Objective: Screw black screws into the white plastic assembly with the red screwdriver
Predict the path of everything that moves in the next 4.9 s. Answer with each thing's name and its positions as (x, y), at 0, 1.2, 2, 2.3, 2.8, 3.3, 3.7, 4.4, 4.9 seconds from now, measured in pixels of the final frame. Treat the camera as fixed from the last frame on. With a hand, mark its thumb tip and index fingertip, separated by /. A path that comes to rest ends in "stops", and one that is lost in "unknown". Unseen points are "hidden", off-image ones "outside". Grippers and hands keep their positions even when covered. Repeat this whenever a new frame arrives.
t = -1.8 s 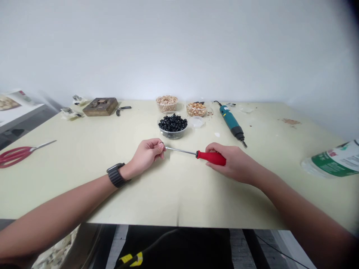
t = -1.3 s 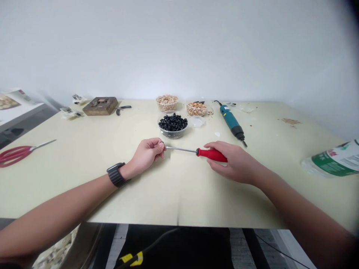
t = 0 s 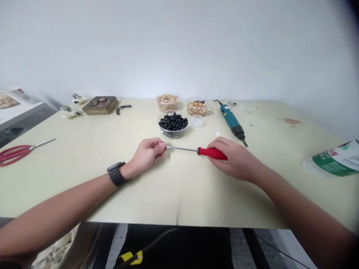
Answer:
small black screw: (164, 144) (164, 145) (166, 145) hidden hidden hidden hidden (155, 150) (153, 147)
left hand: (169, 145)/(164, 153) (169, 145)/(165, 153) (170, 145)/(166, 153) (165, 141)/(165, 148) (159, 135)/(161, 142) (167, 139)/(165, 142) (171, 143)/(171, 147) (171, 147)/(169, 149) (167, 141)/(167, 144)

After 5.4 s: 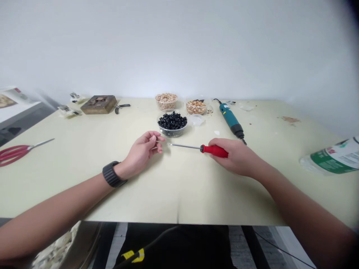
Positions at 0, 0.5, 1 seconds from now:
left hand: (158, 136)/(159, 136) (168, 144)/(160, 140) (167, 139)/(155, 138)

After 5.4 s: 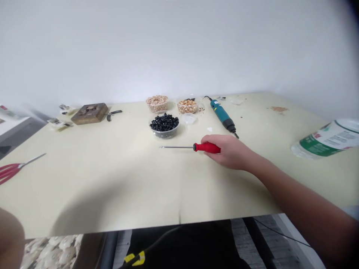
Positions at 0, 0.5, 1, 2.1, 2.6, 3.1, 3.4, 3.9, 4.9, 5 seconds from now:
small black screw: hidden hidden (146, 142) (156, 148) (163, 152) (163, 152) (163, 152) (162, 149) (159, 147) (159, 147)

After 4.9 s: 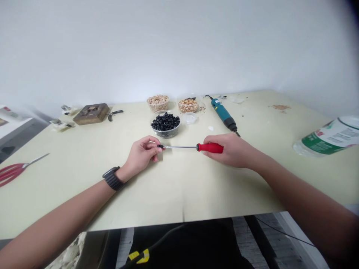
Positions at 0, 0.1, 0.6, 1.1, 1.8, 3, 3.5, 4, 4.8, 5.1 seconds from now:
red-handled screwdriver: (197, 147) (197, 147) (197, 147) (197, 148) (197, 149) (198, 148) (202, 145) (207, 142) (206, 145) (206, 145)
small black screw: (160, 146) (160, 146) (161, 147) (161, 147) (161, 148) (162, 148) (167, 145) (173, 143) stops
left hand: (165, 149)/(159, 146) (165, 149)/(159, 146) (165, 149)/(160, 147) (165, 150)/(159, 148) (168, 151)/(159, 149) (171, 151)/(162, 148) (171, 143)/(165, 144) (178, 143)/(175, 143) (177, 147)/(173, 146) (177, 147)/(173, 145)
right hand: (207, 152)/(207, 150) (207, 152)/(207, 151) (206, 152)/(207, 151) (206, 152)/(207, 151) (206, 153)/(208, 152) (207, 152)/(209, 151) (211, 150)/(214, 149) (217, 145)/(219, 145) (214, 150)/(215, 149) (214, 150)/(214, 149)

